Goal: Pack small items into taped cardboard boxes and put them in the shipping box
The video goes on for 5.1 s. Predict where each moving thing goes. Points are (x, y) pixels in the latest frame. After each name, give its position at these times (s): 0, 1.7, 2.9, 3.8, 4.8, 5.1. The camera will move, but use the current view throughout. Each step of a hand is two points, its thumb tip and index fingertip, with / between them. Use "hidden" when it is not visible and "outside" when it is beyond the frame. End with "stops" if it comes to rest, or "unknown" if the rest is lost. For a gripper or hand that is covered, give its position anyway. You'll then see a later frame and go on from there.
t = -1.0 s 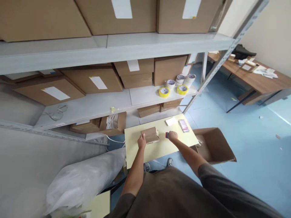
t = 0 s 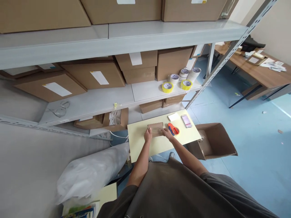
white adhesive label: hidden (173, 117) (174, 114) (167, 119) (148, 124) (144, 124)
left hand: (149, 129)/(151, 130) (171, 117)/(169, 118) (170, 115)/(168, 118) (159, 118)/(158, 122) (140, 128)/(139, 124) (141, 130)/(142, 128)

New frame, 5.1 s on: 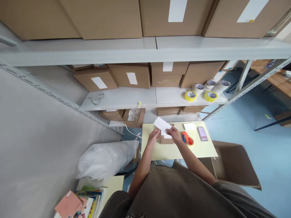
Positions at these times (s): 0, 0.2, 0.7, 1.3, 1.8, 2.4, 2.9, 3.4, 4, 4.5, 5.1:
white adhesive label: (162, 125) (162, 126) (172, 123) (189, 129) (203, 127) (193, 127) (156, 123) (127, 133) (149, 124) (167, 130) (166, 132)
label backing paper: hidden hidden hidden hidden hidden (198, 127) (171, 121) (136, 117) hidden hidden hidden
left hand: (159, 130)/(159, 129) (163, 129)/(163, 128) (172, 127)/(171, 126) (189, 130)/(187, 129) (198, 127)/(196, 129) (191, 127)/(188, 130) (154, 124)/(154, 125) (125, 134)/(128, 135) (154, 132)/(154, 131) (166, 134)/(166, 137) (167, 137)/(164, 139)
right hand: (166, 129)/(170, 130) (167, 132)/(168, 133) (180, 130)/(179, 132) (191, 129)/(188, 131) (204, 129)/(202, 131) (199, 127)/(198, 130) (173, 122)/(174, 122) (137, 115)/(139, 116) (153, 128)/(154, 131) (171, 134)/(171, 136) (172, 138)/(174, 134)

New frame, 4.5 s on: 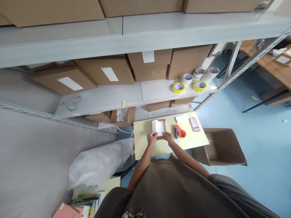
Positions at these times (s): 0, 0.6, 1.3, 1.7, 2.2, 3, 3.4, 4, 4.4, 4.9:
small cardboard box: (159, 129) (159, 129) (156, 129) (147, 131) (154, 122) (241, 135) (241, 134) (227, 138) hidden hidden
white adhesive label: (158, 127) (158, 128) (154, 128) (147, 131) (154, 122) (238, 135) (239, 134) (228, 137) hidden hidden
left hand: (158, 132)/(158, 135) (159, 134)/(157, 136) (155, 131)/(154, 127) (148, 136)/(142, 129) (154, 129)/(149, 120) (234, 139)/(230, 127) (238, 132)/(233, 122) (219, 124)/(215, 116) (185, 118)/(183, 112) (168, 122)/(166, 117)
right hand: (162, 132)/(163, 133) (165, 134)/(167, 130) (167, 133)/(168, 132) (152, 136)/(152, 133) (158, 130)/(159, 126) (239, 145)/(238, 142) (245, 144)/(244, 144) (235, 128)/(233, 125) (197, 117)/(196, 113) (181, 123)/(182, 118)

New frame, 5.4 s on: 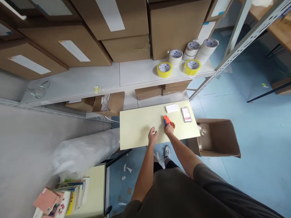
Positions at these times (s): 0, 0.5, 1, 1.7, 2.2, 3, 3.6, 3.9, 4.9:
orange and blue tape dispenser: (168, 122) (168, 118) (158, 115) (141, 115) (138, 105) (140, 74) (142, 75) stops
left hand: (156, 131)/(155, 127) (154, 126)/(153, 122) (147, 107)/(149, 104) (128, 106)/(131, 108) (117, 97)/(124, 96) (115, 104)/(103, 98) (121, 109)/(119, 104) (120, 114)/(119, 110) (113, 115)/(109, 111)
right hand: (164, 127)/(167, 125) (167, 123)/(167, 121) (161, 122)/(162, 121) (142, 120)/(146, 117) (139, 110)/(144, 109) (141, 78)/(142, 75) (140, 87)/(138, 80) (134, 109)/(134, 108) (114, 115)/(113, 108)

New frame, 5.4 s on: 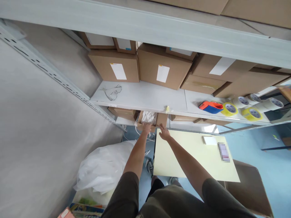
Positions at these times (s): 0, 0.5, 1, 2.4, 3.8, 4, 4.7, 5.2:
small pink booklet: (66, 214) (66, 214) (66, 214) (81, 215) (185, 142) (201, 138) (196, 136) (201, 134)
left hand: (153, 128)/(153, 126) (148, 137)/(150, 137) (150, 136)/(153, 130) unknown
right hand: (160, 133)/(159, 125) (156, 141)/(154, 133) (161, 137)/(159, 129) outside (208, 161)/(201, 149) (223, 157)/(217, 146) (209, 149)/(208, 139) (215, 154)/(210, 142)

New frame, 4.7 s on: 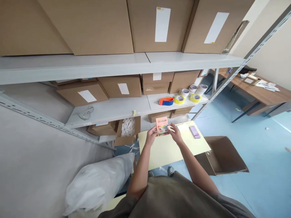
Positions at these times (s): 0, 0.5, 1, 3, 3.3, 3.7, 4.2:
small pink booklet: (162, 126) (164, 123) (166, 122) (146, 139) (145, 139) stops
left hand: (160, 131)/(159, 125) (167, 129)/(165, 123) (164, 126)/(160, 122) unknown
right hand: (168, 130)/(168, 124) (168, 131)/(165, 125) (174, 126)/(171, 122) (148, 141)/(148, 141) (151, 138)/(152, 136) (167, 129)/(167, 125) (173, 109)/(172, 104)

